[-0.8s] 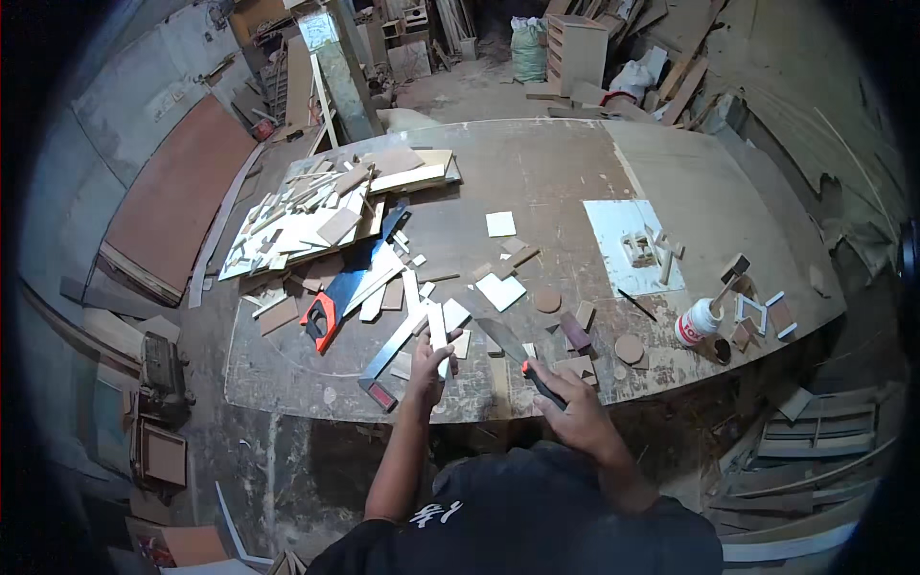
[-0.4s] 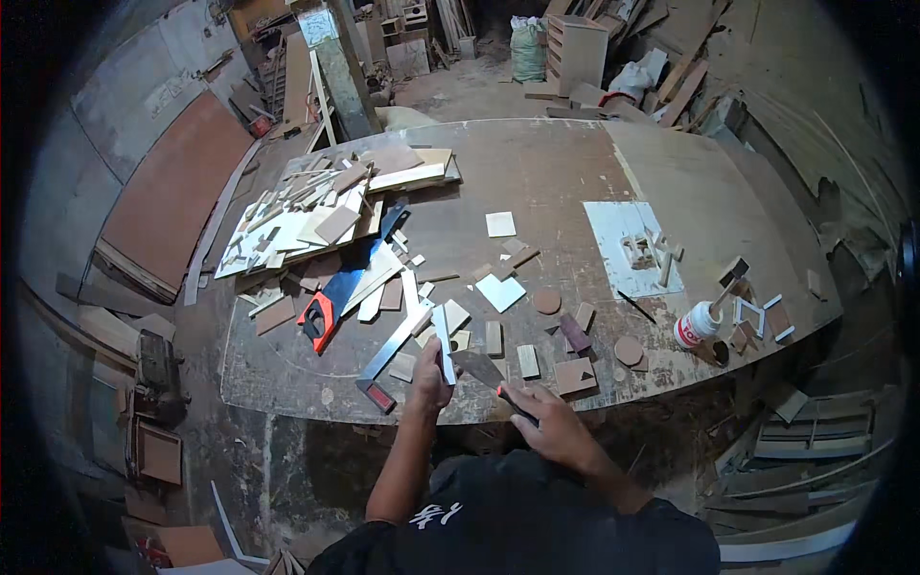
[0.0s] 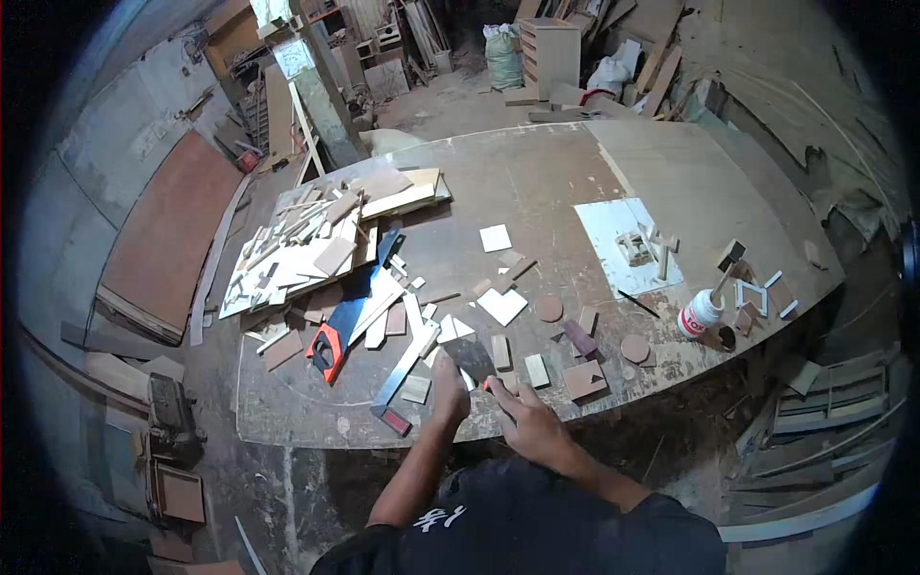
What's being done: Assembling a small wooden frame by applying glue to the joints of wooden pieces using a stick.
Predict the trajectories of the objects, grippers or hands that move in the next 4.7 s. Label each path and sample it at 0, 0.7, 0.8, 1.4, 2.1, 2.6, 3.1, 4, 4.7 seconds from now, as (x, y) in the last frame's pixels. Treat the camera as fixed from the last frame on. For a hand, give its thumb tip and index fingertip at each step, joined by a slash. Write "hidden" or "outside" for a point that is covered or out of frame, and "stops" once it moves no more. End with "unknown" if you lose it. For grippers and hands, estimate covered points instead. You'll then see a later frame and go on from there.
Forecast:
putty knife with red and black handle: (483, 379) (502, 362) (501, 378) (489, 370) (500, 360) (482, 377) (485, 362) (522, 370) (509, 364)
pale flat wooden strip: (459, 356) (486, 362) (475, 351) (461, 341) (469, 350) (437, 338) (454, 348) (475, 357) (485, 333)
left hand: (453, 348)/(468, 348) (474, 348)/(487, 350) (476, 347)/(489, 350) (464, 338)/(475, 346) (461, 338)/(474, 342) (438, 338)/(458, 341) (445, 339)/(463, 350) (463, 352)/(486, 353) (488, 332)/(504, 330)
right hand: (504, 418)/(494, 382) (519, 400)/(514, 362) (520, 405)/(514, 368) (509, 404)/(503, 365) (515, 400)/(511, 360) (499, 416)/(493, 375) (504, 404)/(499, 362) (541, 404)/(533, 368) (523, 401)/(521, 363)

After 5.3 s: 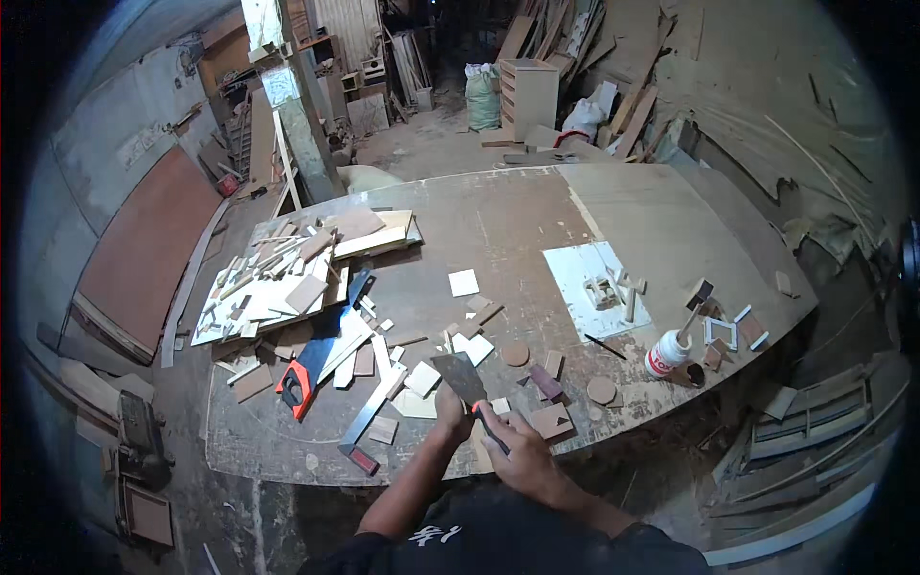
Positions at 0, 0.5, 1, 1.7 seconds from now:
putty knife with red and black handle: (476, 402) (477, 391) (521, 406) (464, 455)
pale flat wooden strip: (456, 371) (465, 394) (437, 403) (417, 424)
left hand: (455, 371)/(471, 375) (469, 388)/(480, 387) (440, 409)/(443, 410) (410, 435)/(401, 429)
right hand: (486, 437)/(484, 402) (495, 431)/(491, 396) (537, 428)/(537, 400) (486, 461)/(481, 443)

